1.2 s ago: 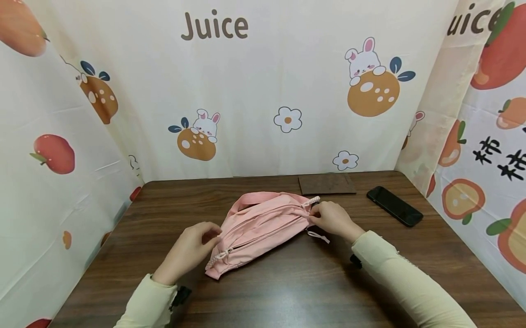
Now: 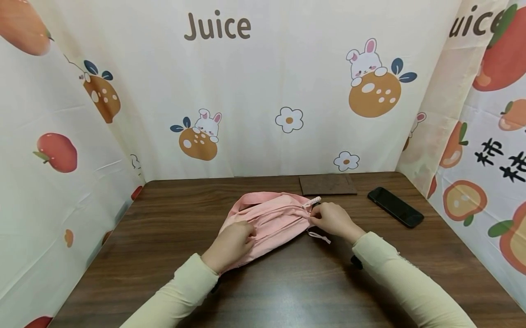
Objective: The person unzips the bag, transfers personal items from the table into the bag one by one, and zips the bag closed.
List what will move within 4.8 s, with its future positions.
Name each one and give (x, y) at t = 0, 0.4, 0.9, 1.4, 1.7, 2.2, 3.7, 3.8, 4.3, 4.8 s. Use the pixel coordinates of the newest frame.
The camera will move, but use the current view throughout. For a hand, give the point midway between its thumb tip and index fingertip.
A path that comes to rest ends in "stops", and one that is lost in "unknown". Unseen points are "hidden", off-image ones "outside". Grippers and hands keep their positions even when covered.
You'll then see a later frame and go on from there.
right hand: (311, 222) (311, 222) (311, 223) (311, 222) (311, 222) (312, 222) (332, 187) stops

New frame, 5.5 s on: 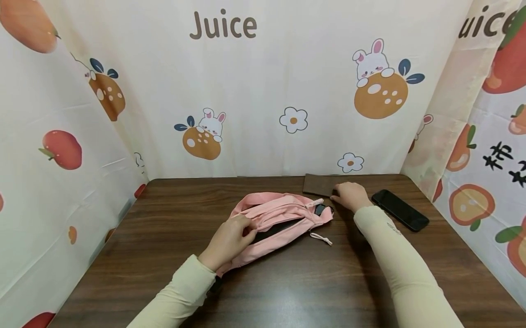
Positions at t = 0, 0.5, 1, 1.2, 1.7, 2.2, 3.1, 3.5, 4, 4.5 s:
brown leather wallet: (327, 186) (328, 186) (327, 186) (328, 186) (330, 183) (335, 176) (334, 192) (330, 214) (319, 242) (312, 263)
right hand: (335, 195) (336, 195) (336, 195) (339, 195) (345, 185) (350, 176) (351, 190) (347, 213) (334, 238) (328, 259)

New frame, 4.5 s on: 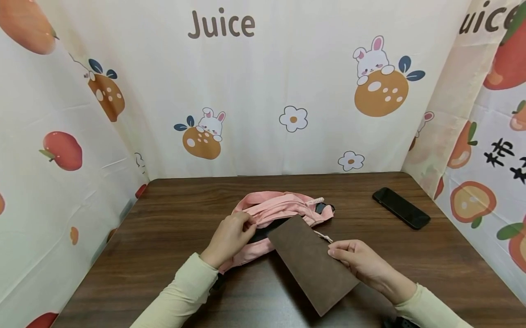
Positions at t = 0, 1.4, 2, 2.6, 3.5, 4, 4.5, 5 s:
brown leather wallet: (312, 262) (294, 250) (287, 243) (283, 241) (278, 235) (277, 230) stops
right hand: (328, 258) (308, 245) (304, 242) (298, 242) (295, 240) (291, 231) (291, 237) (283, 230)

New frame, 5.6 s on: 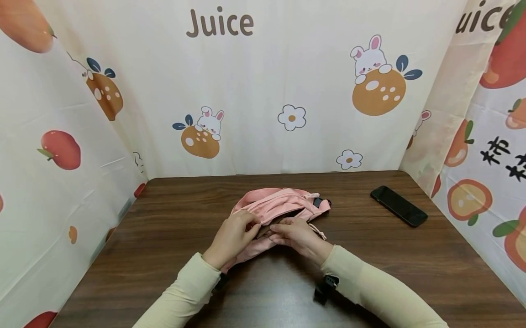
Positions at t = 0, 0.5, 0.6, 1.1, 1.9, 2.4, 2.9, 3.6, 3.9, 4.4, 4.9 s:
pink waist bag: (270, 210) (270, 211) (270, 211) (270, 212) (270, 217) (264, 220) stops
left hand: (259, 228) (261, 228) (261, 229) (262, 230) (263, 233) (246, 226) (237, 230) (238, 235) stops
right hand: (272, 230) (263, 230) (262, 231) (266, 234) (279, 233) (275, 230) (256, 238) (234, 263) stops

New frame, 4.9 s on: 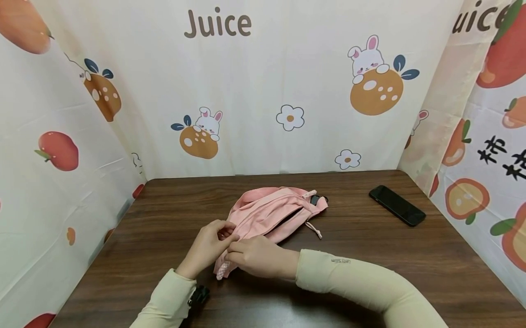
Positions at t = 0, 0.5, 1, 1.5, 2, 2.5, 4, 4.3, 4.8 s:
left hand: (236, 235) (236, 235) (236, 235) (236, 235) (242, 244) (241, 247) (237, 248) stops
right hand: (229, 264) (235, 258) (251, 248) (262, 241) (262, 240) (262, 240) (291, 220) (301, 214) (312, 209)

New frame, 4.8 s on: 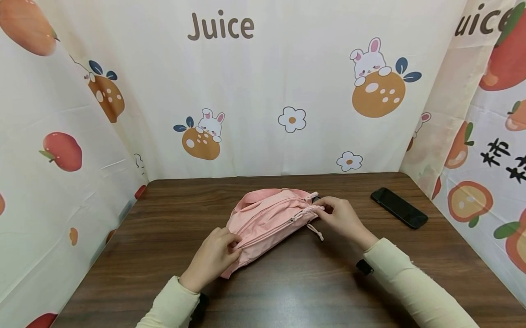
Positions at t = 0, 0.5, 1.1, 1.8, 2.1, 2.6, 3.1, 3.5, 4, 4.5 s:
pink waist bag: (268, 225) (268, 225) (268, 226) (268, 226) (268, 225) (268, 226) (268, 226) (269, 225) (274, 226) (277, 230)
left hand: (237, 250) (237, 250) (236, 250) (236, 250) (236, 250) (237, 250) (239, 249) (251, 235) (278, 213) (297, 196)
right hand: (314, 210) (321, 206) (330, 202) (332, 209) (331, 219) (329, 226) (322, 214) (316, 212) (313, 216) (314, 217)

